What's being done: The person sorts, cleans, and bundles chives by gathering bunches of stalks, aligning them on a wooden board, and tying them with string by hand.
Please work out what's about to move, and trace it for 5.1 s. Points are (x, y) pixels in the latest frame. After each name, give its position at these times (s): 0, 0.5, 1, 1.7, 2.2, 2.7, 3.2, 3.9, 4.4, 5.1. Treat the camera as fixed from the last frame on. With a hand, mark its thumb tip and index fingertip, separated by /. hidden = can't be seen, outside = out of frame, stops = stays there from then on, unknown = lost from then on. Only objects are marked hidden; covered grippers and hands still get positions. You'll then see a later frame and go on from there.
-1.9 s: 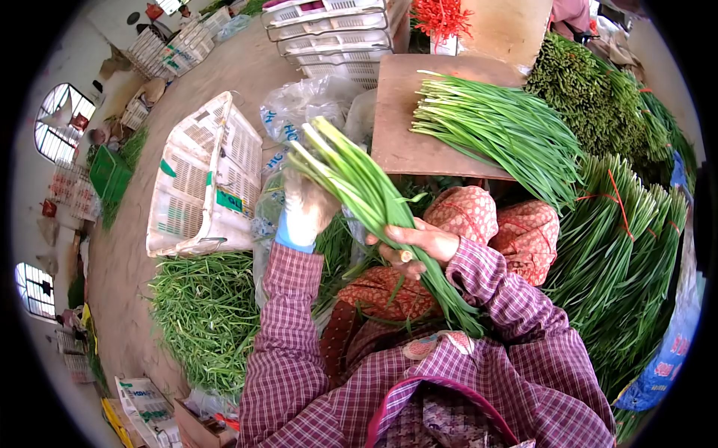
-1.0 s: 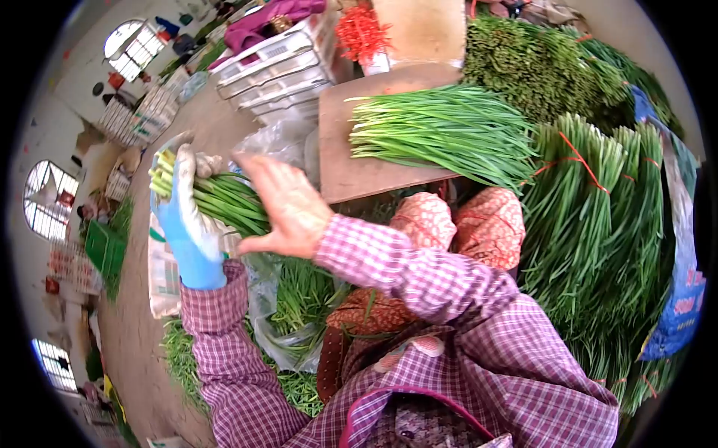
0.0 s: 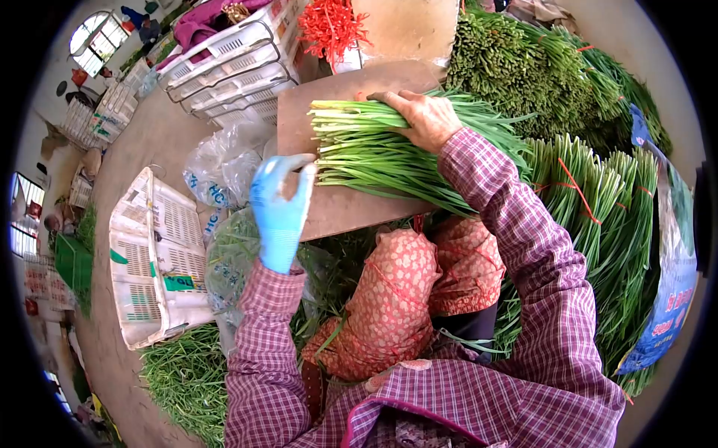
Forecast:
large bundle of chives: (413, 155) (406, 146) (406, 147) (402, 145) (398, 143) (401, 142) (400, 140) (400, 142) (408, 143) (405, 147)
left hand: (309, 168)/(307, 160) (360, 152)/(356, 145) (360, 155)/(361, 148) (271, 147)/(279, 142) (259, 162)/(240, 151) (299, 133)/(300, 129) (309, 120)/(306, 119) (298, 145)/(284, 135) (328, 157)/(295, 99) (373, 190)/(371, 119)
right hand: (395, 126)/(376, 97) (373, 135)/(368, 107) (371, 129)/(371, 107) (369, 143)/(367, 114) (370, 143)/(366, 113) (370, 144)/(367, 115) (370, 145)/(367, 115) (371, 145)/(369, 115) (370, 148)/(367, 119) (366, 101)/(368, 98)

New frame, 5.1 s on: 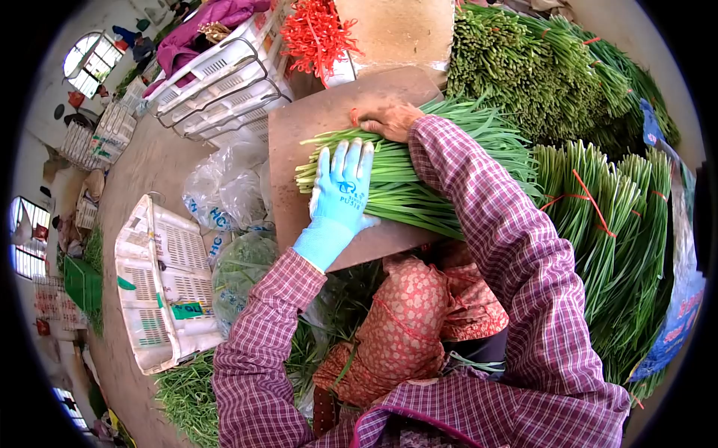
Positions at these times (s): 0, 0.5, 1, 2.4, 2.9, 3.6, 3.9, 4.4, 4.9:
large bundle of chives: (406, 168) (409, 165) (426, 158) (426, 157) (432, 159) (435, 157) (438, 151) (443, 169) (452, 210)
red tying string: (353, 115) (353, 115) (440, 205) (365, 176) (354, 175) (360, 178) (358, 186) (367, 184) (386, 219)
left hand: (374, 220)/(365, 145) (375, 199)/(367, 131) (374, 189)/(365, 132) (379, 192)/(369, 136) (382, 185)/(374, 137) (352, 116)/(334, 116) (357, 120)/(341, 118) (381, 144)/(379, 139) (388, 207)/(388, 199)
right hand: (360, 122)/(363, 115) (395, 129)/(396, 118) (454, 226)/(465, 220) (393, 185)/(388, 191) (370, 185)/(374, 172) (379, 162)/(379, 151) (379, 162)/(378, 150) (386, 178)/(389, 168) (401, 225)/(413, 222)

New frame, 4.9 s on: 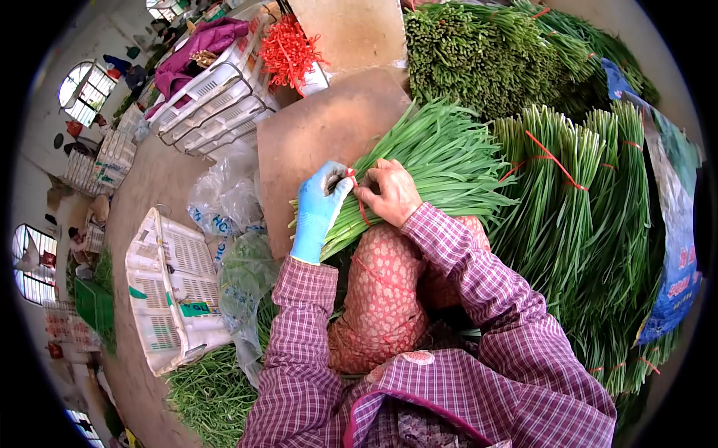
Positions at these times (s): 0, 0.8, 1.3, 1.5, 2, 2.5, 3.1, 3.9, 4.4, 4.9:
large bundle of chives: (404, 177) (405, 169) (424, 172) (427, 168) (417, 180) (424, 163) (386, 179) (231, 209) (206, 135) (267, 125)
red tying string: (359, 199) (354, 190) (351, 195) (349, 197) (346, 202) (337, 156) (334, 145) (252, 195) (265, 174) (327, 157)
left hand: (349, 181)/(348, 175) (361, 210)/(351, 185) (350, 209)/(341, 176) (352, 223)/(339, 174) (318, 203)/(303, 168) (344, 174)/(336, 175) (336, 180)/(329, 169) (253, 251)/(325, 233) (149, 156)/(171, 115) (263, 199)/(261, 191)
right hand: (359, 193)/(371, 190) (361, 189)/(377, 184) (352, 193)/(359, 187) (343, 176)/(350, 171) (319, 150)/(322, 148) (333, 124)/(332, 127) (333, 157)/(336, 158) (242, 141)/(226, 154) (261, 99)/(251, 110) (336, 129)/(329, 136)

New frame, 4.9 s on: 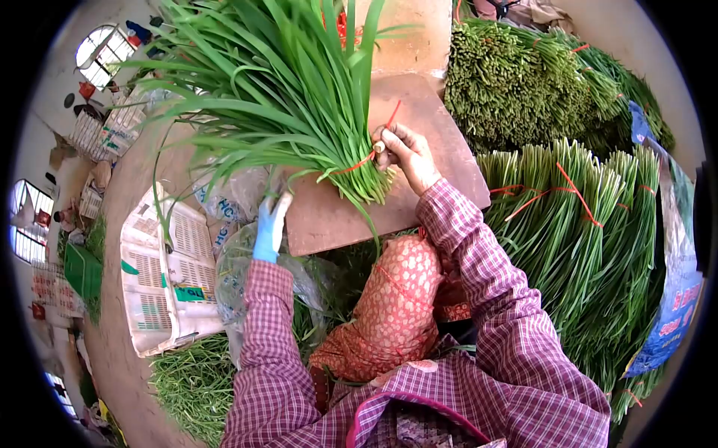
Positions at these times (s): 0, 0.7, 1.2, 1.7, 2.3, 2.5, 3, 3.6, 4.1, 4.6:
large bundle of chives: (309, 112) (314, 110) (346, 67) (356, 90) (436, 140) (441, 162) (433, 167) (442, 166) (444, 147) (427, 152)
red tying string: (368, 158) (371, 160) (371, 125) (383, 138) (412, 154) (415, 161) (416, 166) (420, 155) (402, 152) (387, 153)
loose chive leaf: hidden hidden hidden hidden hidden hidden (346, 159) (534, 84) hidden hidden
left hand: (286, 191)/(283, 181) (341, 162)/(332, 144) (349, 88)/(349, 82) (350, 121)/(340, 105) (380, 8)/outside (334, 92)/(329, 79) (329, 178)/(332, 147) (502, 120)/(487, 64) (377, 195)/(365, 136) (372, 196)/(364, 142)
right hand: (383, 130)/(372, 136) (387, 134)/(376, 139) (409, 73)/(390, 70) (410, 107)/(396, 107) (445, 160)/(434, 156) (433, 160)/(421, 160) (431, 167)/(420, 170) (419, 163)/(411, 163) (392, 107)/(388, 115) (382, 107)/(374, 111)

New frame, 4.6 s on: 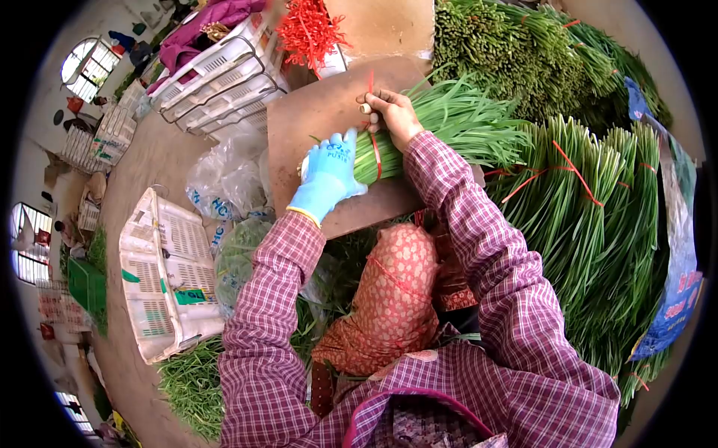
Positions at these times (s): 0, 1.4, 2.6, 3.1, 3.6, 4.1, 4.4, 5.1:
large bundle of chives: (415, 137) (418, 150) (486, 168) (658, 253) (622, 190) (612, 186) (605, 183) (615, 191)
red tying string: (374, 140) (374, 168) (395, 199) (610, 272) (587, 214) (588, 200) (590, 192) (592, 207)
left hand: (360, 186)/(349, 131) (380, 183)/(361, 159) (379, 166)/(391, 123) (634, 225)/(678, 234) (455, 218)/(477, 169) (423, 220)/(428, 176) (412, 233)/(414, 199) (374, 261)/(368, 234)
right hand: (365, 94)/(356, 98) (356, 150)/(350, 159) (421, 206)/(458, 115) (636, 270)/(687, 225) (604, 195)/(633, 171) (600, 187)/(624, 162) (600, 180)/(622, 158) (435, 203)/(434, 200)

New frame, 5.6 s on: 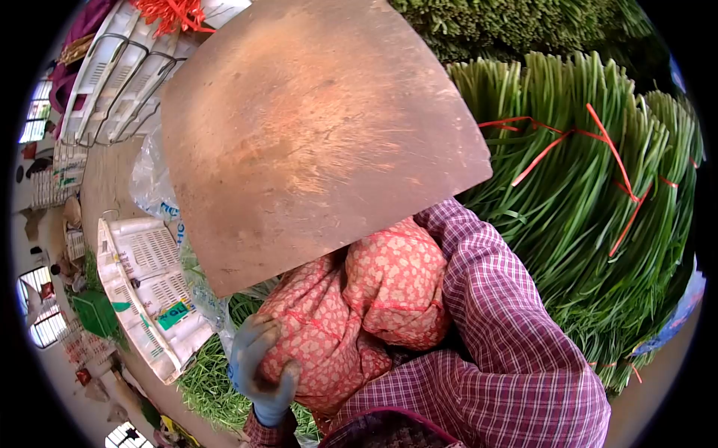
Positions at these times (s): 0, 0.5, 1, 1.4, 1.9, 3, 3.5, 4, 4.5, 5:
red tying string: hidden hidden (462, 203) (302, 126) (272, 188) stops
handful of untrimmed chives: hidden hidden hidden hidden hidden (258, 335) (254, 337) (243, 388) (187, 424) (181, 397)
left hand: (291, 362)/(270, 335) (291, 362)/(273, 338) (264, 373)/(252, 351) (244, 376)/(245, 366) (260, 332)/(242, 345) (253, 348)/(256, 344) (254, 344)/(257, 337) (254, 403)/(260, 396) outside/(209, 428) (250, 422)/(203, 381)
right hand: (394, 162)/(400, 159) (413, 162)/(415, 158) (544, 269)/(531, 224) (220, 49)/(242, 27) (204, 354)/(204, 340) (267, 333)/(275, 321) (261, 360)/(266, 346) (265, 398)/(227, 402) (209, 434)/(180, 424) (170, 425)/(154, 398)

